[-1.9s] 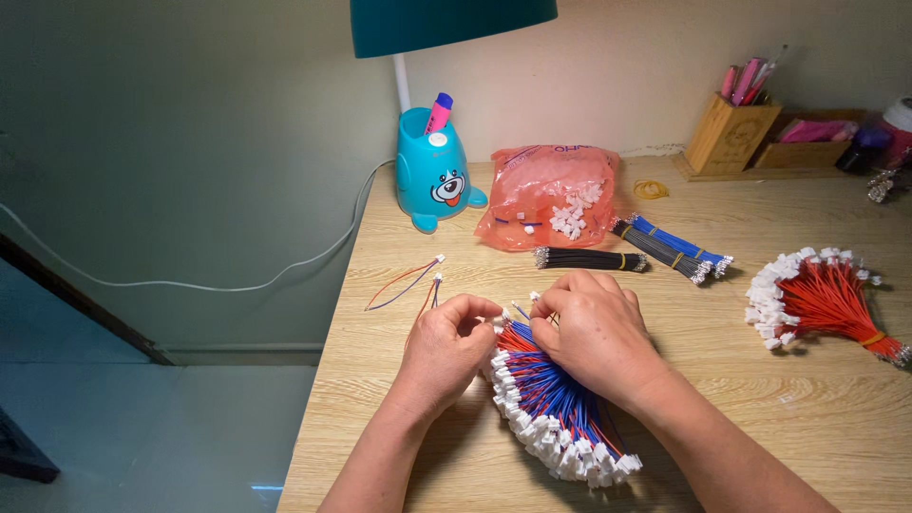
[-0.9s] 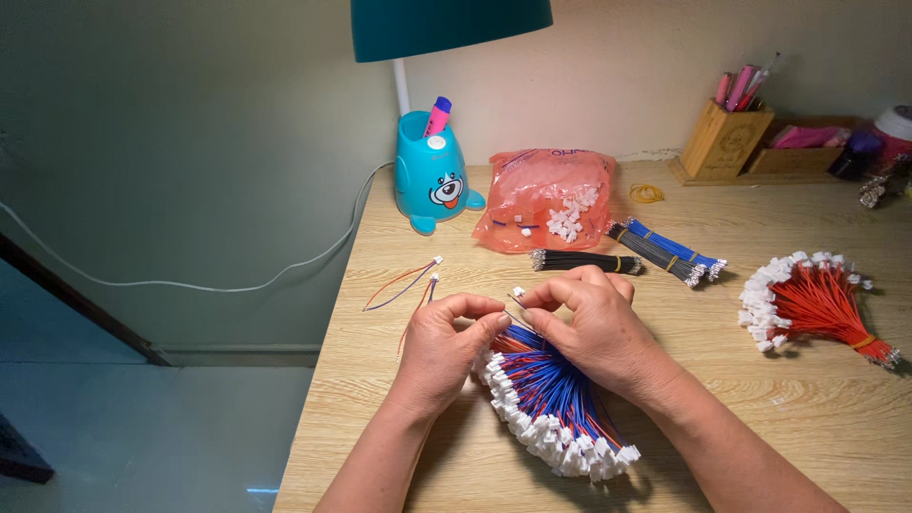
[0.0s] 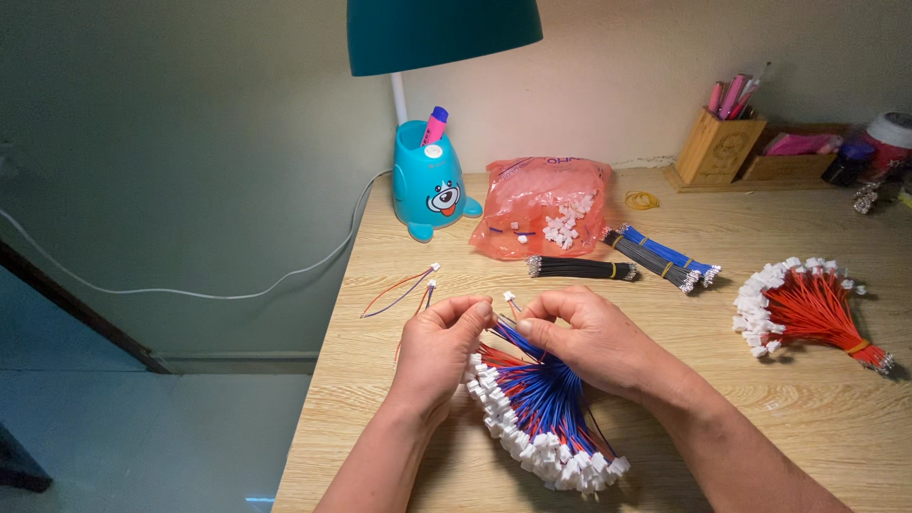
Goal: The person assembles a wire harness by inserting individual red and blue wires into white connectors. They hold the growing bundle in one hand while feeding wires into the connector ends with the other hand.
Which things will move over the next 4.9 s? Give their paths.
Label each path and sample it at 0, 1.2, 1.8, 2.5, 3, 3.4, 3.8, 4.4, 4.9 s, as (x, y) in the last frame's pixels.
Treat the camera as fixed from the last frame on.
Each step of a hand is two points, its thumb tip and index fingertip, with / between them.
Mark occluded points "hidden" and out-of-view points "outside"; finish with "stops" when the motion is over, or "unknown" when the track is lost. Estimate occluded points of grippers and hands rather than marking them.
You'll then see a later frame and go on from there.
left hand: (489, 303)/(491, 298) (496, 312)/(499, 317) (497, 312)/(499, 317) (496, 312)/(499, 314) (498, 312)/(500, 308) (501, 313)/(500, 307) (501, 314)/(500, 306) (505, 336)/(482, 328) (485, 341)/(491, 328)
right hand: (521, 330)/(529, 341) (530, 334)/(541, 353) (527, 336)/(544, 353) (531, 334)/(542, 351) (519, 338)/(536, 350) (517, 334)/(530, 344) (514, 331)/(530, 341) stops

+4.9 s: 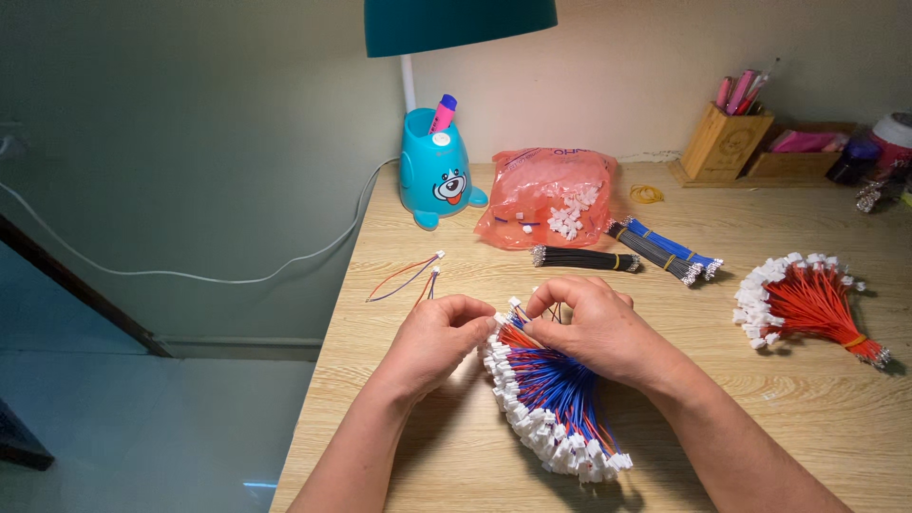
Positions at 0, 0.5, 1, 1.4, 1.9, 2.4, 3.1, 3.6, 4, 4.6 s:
bundle of red and blue wires with white connectors: (549, 390) (552, 392) (542, 383) (536, 374) (530, 379) (532, 380) (554, 392) (555, 392) (553, 388) (556, 396)
left hand: (489, 325)/(495, 313) (510, 318)/(487, 307) (522, 318)/(505, 310) (543, 332)/(509, 279) (525, 324)/(519, 287) (531, 321)/(516, 294) (554, 333)/(537, 292) (547, 336)/(534, 294) (543, 330)/(528, 293) (550, 336)/(536, 290)
right hand: (534, 326)/(531, 320) (536, 325)/(545, 302) (541, 328)/(553, 292) (546, 324)/(561, 284) (552, 321)/(558, 302) (562, 324)/(568, 300) (551, 328)/(560, 287) (575, 328)/(593, 311) (607, 326)/(614, 310) (585, 327)/(581, 331)

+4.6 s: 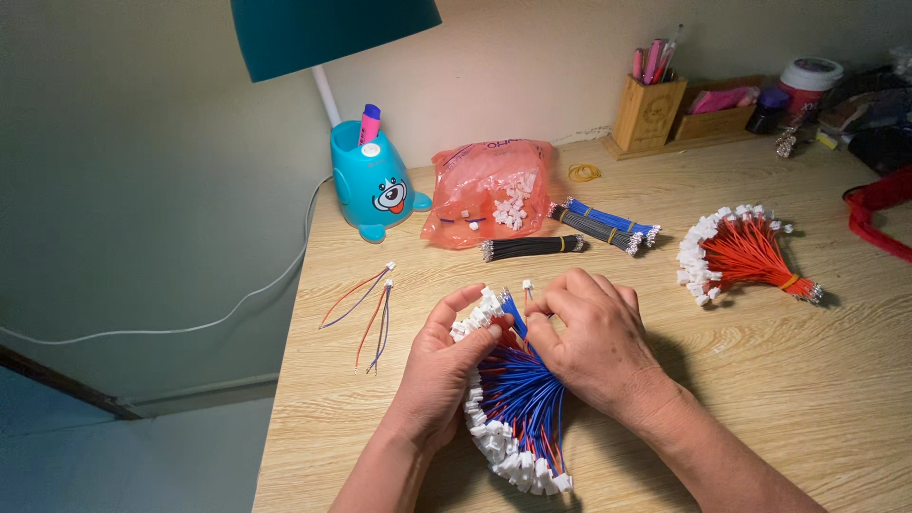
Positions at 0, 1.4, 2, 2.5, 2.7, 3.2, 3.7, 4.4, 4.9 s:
bundle of red and blue wires with white connectors: (516, 390) (519, 389) (519, 392) (518, 403) (518, 408) stops
left hand: (500, 333)/(482, 289) (490, 324)/(484, 295) (484, 323)/(488, 299) (485, 327)/(483, 316) (485, 329)/(485, 322) (482, 333)/(487, 330) (486, 332)/(491, 338) (492, 336)/(496, 336) (493, 337)/(497, 340)
right hand: (534, 317)/(532, 321) (516, 321)/(512, 313) (508, 327)/(516, 319) (506, 330)/(512, 334) (504, 338)/(514, 343) (513, 345)/(518, 353) (512, 345)/(520, 351) stops

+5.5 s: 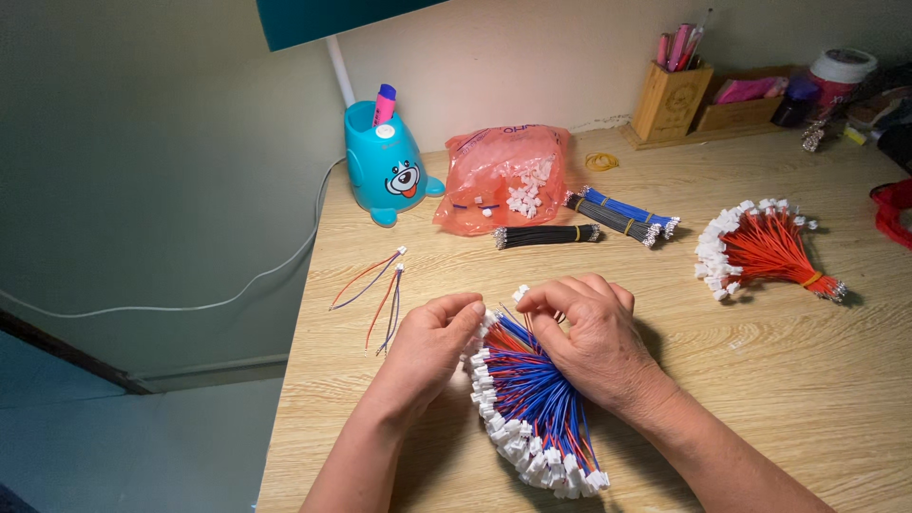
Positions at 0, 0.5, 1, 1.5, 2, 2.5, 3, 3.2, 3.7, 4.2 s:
left hand: (484, 307)/(486, 296) (504, 336)/(499, 312) (492, 323)/(493, 306) (488, 322)/(492, 312) (489, 330)/(490, 339) (497, 315)/(495, 312) (485, 319)/(489, 316) (486, 325)/(490, 316) (507, 326)/(503, 325) (519, 327)/(512, 318)
right hand: (531, 312)/(522, 313) (518, 341)/(535, 339) (521, 333)/(539, 345) (521, 335)/(535, 345) (510, 335)/(525, 343) (520, 330)/(526, 333) (528, 316)/(531, 326) (523, 320)/(531, 323) stops

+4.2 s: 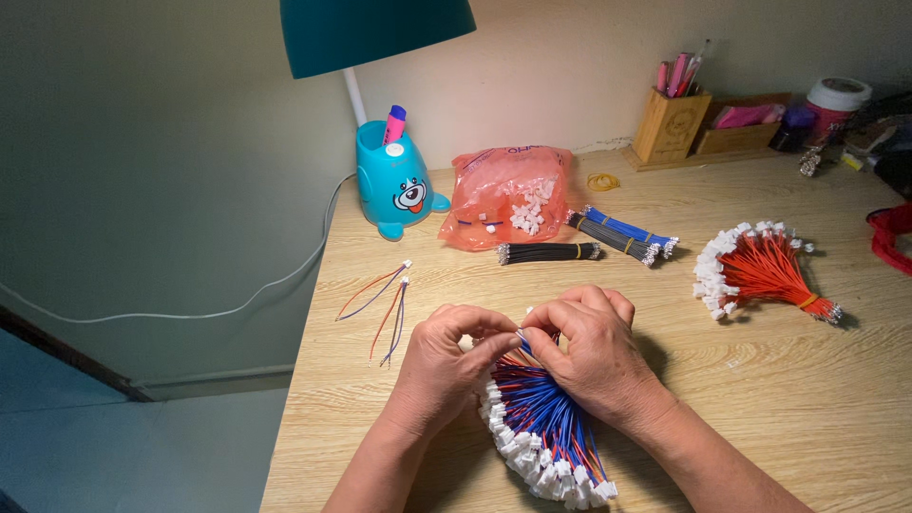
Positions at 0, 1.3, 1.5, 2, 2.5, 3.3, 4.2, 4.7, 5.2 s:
bundle of red and blue wires with white connectors: (539, 413) (525, 426) stops
left hand: (519, 341)/(513, 333) (493, 333)/(494, 321) (496, 335)/(497, 322) (498, 335)/(499, 322) (498, 335)/(501, 321) (497, 334)/(500, 321) (498, 335)/(499, 322) (504, 336)/(506, 323) (486, 318)/(491, 306)
right hand: (526, 335)/(528, 332) (524, 342)/(532, 350) (528, 340)/(533, 351) (528, 339)/(533, 349) (527, 340)/(534, 349) (528, 341)/(535, 349) (527, 344)/(533, 351) (527, 343)/(533, 353) (525, 343)/(533, 345)

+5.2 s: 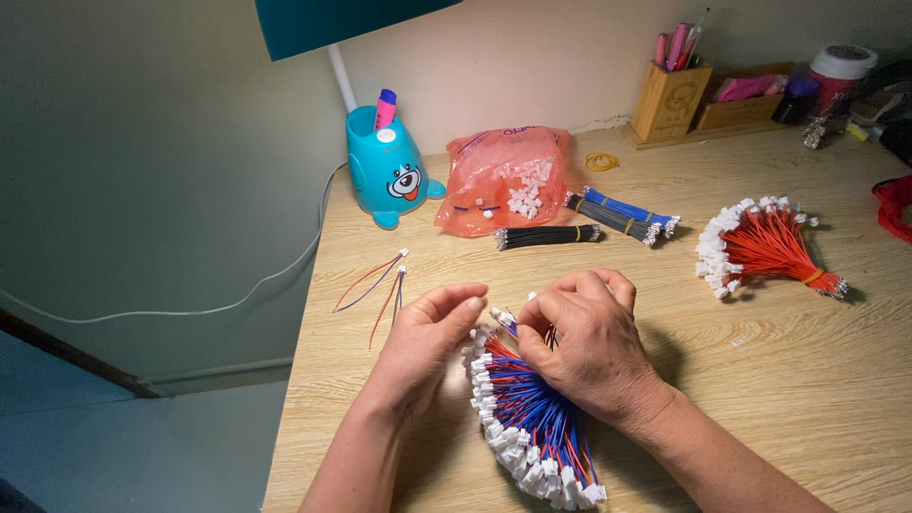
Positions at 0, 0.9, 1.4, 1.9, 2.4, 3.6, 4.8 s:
bundle of red and blue wires with white connectors: (529, 410) (547, 425) (543, 426) stops
left hand: (483, 305)/(488, 292) (494, 339)/(497, 322) (503, 332)/(507, 315) (498, 337)/(507, 315) (492, 333)/(499, 313) (497, 329)/(503, 311) (510, 327)/(512, 309)
right hand: (523, 328)/(531, 330) (514, 355)/(523, 343) (517, 348)/(536, 351) (515, 356)/(535, 355) (520, 344)/(528, 340) (519, 338)/(531, 344) (526, 332)/(538, 344)

